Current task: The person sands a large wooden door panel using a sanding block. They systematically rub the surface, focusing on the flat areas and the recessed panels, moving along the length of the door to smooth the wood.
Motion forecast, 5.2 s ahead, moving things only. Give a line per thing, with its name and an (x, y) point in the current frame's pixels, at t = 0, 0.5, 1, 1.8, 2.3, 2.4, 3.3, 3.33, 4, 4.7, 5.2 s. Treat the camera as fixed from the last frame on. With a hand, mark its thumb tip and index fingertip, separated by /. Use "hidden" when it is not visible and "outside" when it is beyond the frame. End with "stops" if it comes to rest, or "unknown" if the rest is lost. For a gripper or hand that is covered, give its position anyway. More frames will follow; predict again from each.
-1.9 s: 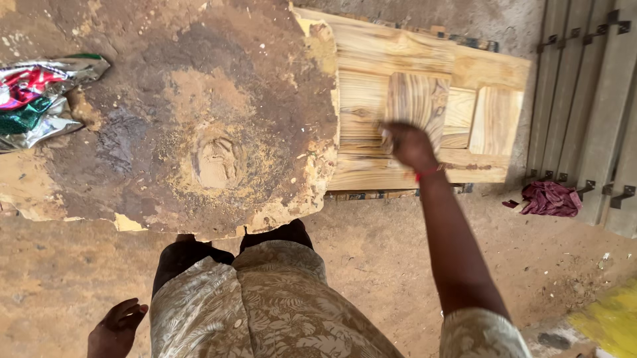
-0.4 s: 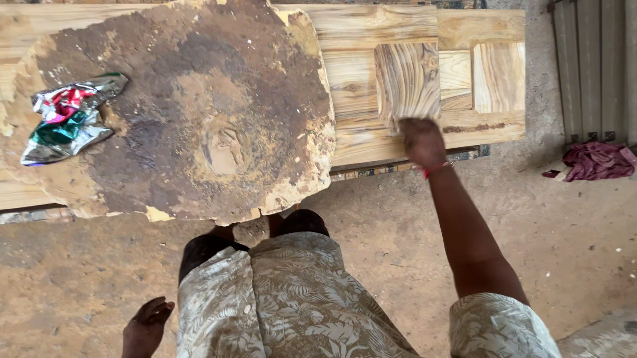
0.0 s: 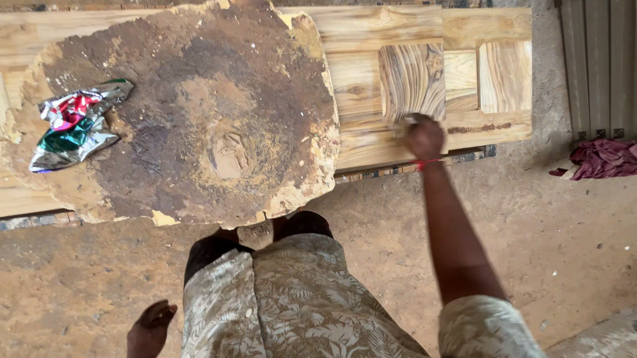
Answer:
small metal putty scraper: (406, 121) (423, 129) (385, 131) (366, 156) (368, 181) (373, 189) (313, 157) (308, 149) (159, 136) (289, 130) (384, 97)
worn roundish putty mixing board: (184, 114) (184, 114) (184, 114) (232, 129) (225, 131) (231, 135) (155, 214) (144, 219) outside (59, 261) (100, 246)
crumpled shiny foil packet: (78, 123) (78, 123) (78, 123) (94, 142) (108, 142) (118, 148) (58, 257) (49, 267) outside (42, 313) (64, 255)
left hand: (177, 304)/(167, 297) (180, 294)/(171, 288) (181, 274)/(172, 269) (140, 209)/(153, 206) (176, 195)/(182, 187) (191, 200)/(195, 187) (156, 276)/(165, 263) (152, 284)/(160, 271) outside/(86, 350) (156, 283)/(154, 277) (206, 274)/(210, 278)
right hand: (411, 122)/(407, 116) (429, 130)/(423, 122) (393, 139)/(384, 127) (368, 169)/(360, 159) (367, 188)/(363, 174) (370, 193)/(366, 180) (320, 167)/(314, 148) (313, 159)/(308, 139) (161, 138)/(155, 124) (286, 130)/(292, 119) (383, 93)/(371, 91)

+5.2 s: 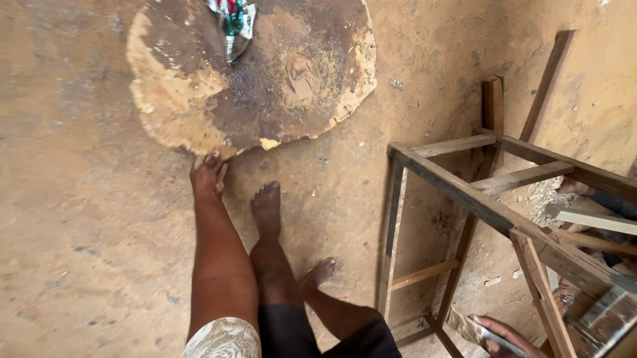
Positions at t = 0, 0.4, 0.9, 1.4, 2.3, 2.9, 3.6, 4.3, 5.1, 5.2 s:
small metal putty scraper: (478, 332) (432, 331) (526, 240) (524, 150) (533, 120) (500, 181) (480, 183) (493, 171) (470, 180) (487, 189)
worn roundish putty mixing board: (251, 60) outside stops
crumpled shiny foil packet: (233, 20) outside stops
long wooden panelled door: (612, 323) (612, 323) (612, 323) outside outside outside outside outside outside outside
left hand: (214, 157)/(201, 154) (221, 196)/(217, 188) (254, 105)/(252, 99) (483, 17)/outside (482, 32)/(444, 15) (496, 23)/(456, 3) (470, 16)/outside (478, 10)/outside outside outside
right hand: (485, 337)/(472, 314) (448, 345)/(447, 325) (528, 242)/(534, 230) (509, 172)/(522, 154) (530, 141)/(532, 121) (511, 198)/(495, 180) (482, 201)/(482, 186) (487, 191)/(496, 174) (473, 191)/(475, 174) (483, 198)/(489, 186)

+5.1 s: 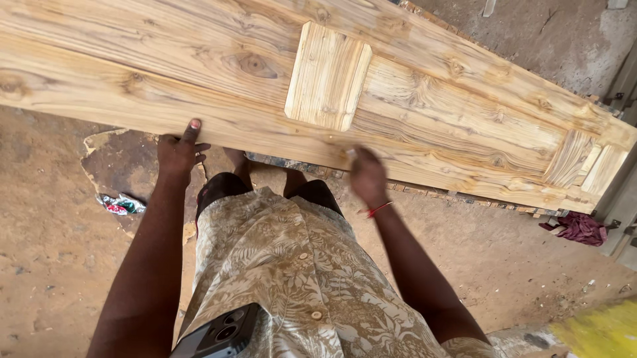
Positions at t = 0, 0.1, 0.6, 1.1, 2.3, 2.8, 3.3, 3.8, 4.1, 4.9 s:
small metal putty scraper: (351, 154) (370, 143) (370, 87) (352, 41) (376, 24) (382, 44) (361, 26) (356, 36) (358, 15) (382, 44)
long wooden panelled door: (328, 77) (328, 77) (333, 77) (364, 79) (368, 78) (366, 74) (367, 78) (363, 79) (364, 78) (362, 72)
left hand: (197, 121)/(194, 128) (197, 120)/(193, 126) (203, 121)/(199, 129) (243, 116)/(229, 126) (248, 120)/(230, 128) (246, 119)/(228, 125) (247, 120)/(235, 127) (244, 119)/(228, 124) (243, 118)/(226, 125) (239, 116)/(219, 121)
right hand: (360, 159)/(350, 146) (374, 152)/(370, 138) (371, 93)/(369, 78) (359, 47)/(349, 31) (391, 32)/(377, 21) (391, 48)/(382, 35) (372, 36)/(362, 19) (368, 49)/(358, 31) (382, 20)/(357, 16) (389, 56)/(380, 38)

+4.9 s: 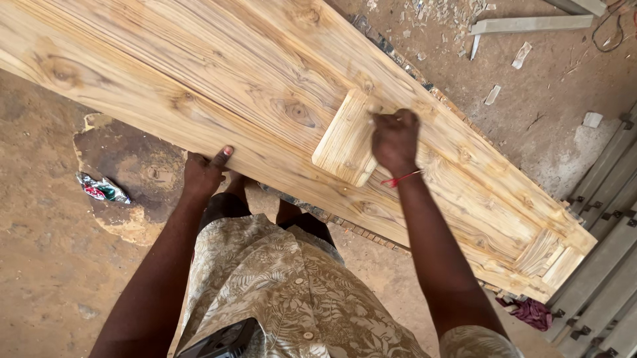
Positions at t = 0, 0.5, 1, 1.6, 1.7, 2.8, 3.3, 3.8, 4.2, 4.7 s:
small metal putty scraper: (375, 115) (393, 124) (374, 92) (422, 190) (423, 205) (463, 128) (435, 122) (439, 121) (505, 77) (485, 56)
long wooden panelled door: (351, 137) (354, 136) (357, 137) (351, 139) (352, 138) (403, 137) (378, 137) (365, 119) (376, 97) (386, 80)
left hand: (228, 148)/(208, 146) (228, 149)/(207, 148) (230, 145)/(209, 144) (219, 147)/(210, 151) (217, 148)/(212, 154) (302, 203)/(292, 209) (297, 171)/(290, 169) (301, 164)/(292, 162) (333, 145)/(320, 144) (346, 127)/(331, 127)
right hand: (379, 127)/(374, 110) (400, 135)/(399, 118) (391, 101)/(374, 93) (420, 194)/(422, 179) (421, 210)/(422, 198) (466, 141)/(462, 127) (441, 131)/(432, 128) (444, 129)/(440, 116) (498, 87)/(509, 75) (483, 78)/(493, 50)

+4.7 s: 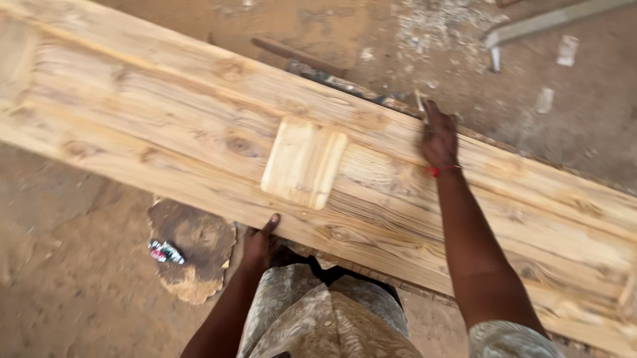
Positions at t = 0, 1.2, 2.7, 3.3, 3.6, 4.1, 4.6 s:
small metal putty scraper: (422, 107) (514, 295) (598, 1) (545, 36) (552, 44) (536, 105) (507, 219)
long wooden panelled door: (305, 163) (249, 209) (321, 89) (330, 116) (324, 119) (299, 158) (270, 166)
left hand: (276, 217)/(269, 217) (220, 257)/(226, 254) outside (365, 15)/(332, 25) (351, 22)/(319, 29) (338, 86)/(314, 85) (292, 91)/(268, 88)
right hand: (432, 129)/(426, 100) (502, 309)/(517, 289) (586, 7)/outside (532, 55)/(556, 36) (541, 60)/(564, 38) (527, 120)/(526, 108) (511, 231)/(512, 210)

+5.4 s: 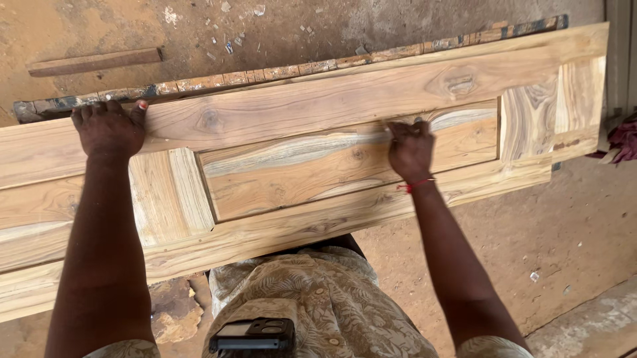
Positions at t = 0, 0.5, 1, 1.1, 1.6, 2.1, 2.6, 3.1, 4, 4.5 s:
small metal putty scraper: (390, 132) (391, 154) (377, 156) (359, 164) (375, 173) (391, 154) (377, 171) (388, 181) stops
left hand: (142, 107)/(110, 103) (262, 191)/(250, 180) (270, 192)/(254, 175) (269, 191)/(253, 175) (268, 191)/(251, 174) (266, 191)/(250, 173) stops
right hand: (396, 140)/(386, 123) (402, 167)/(389, 150) (389, 162)/(380, 149) (373, 174)/(364, 163) (383, 177)/(373, 166) (396, 164)/(387, 153) (390, 177)/(378, 165) (403, 192)/(390, 181) (395, 188)/(387, 186) (396, 183)/(387, 181)

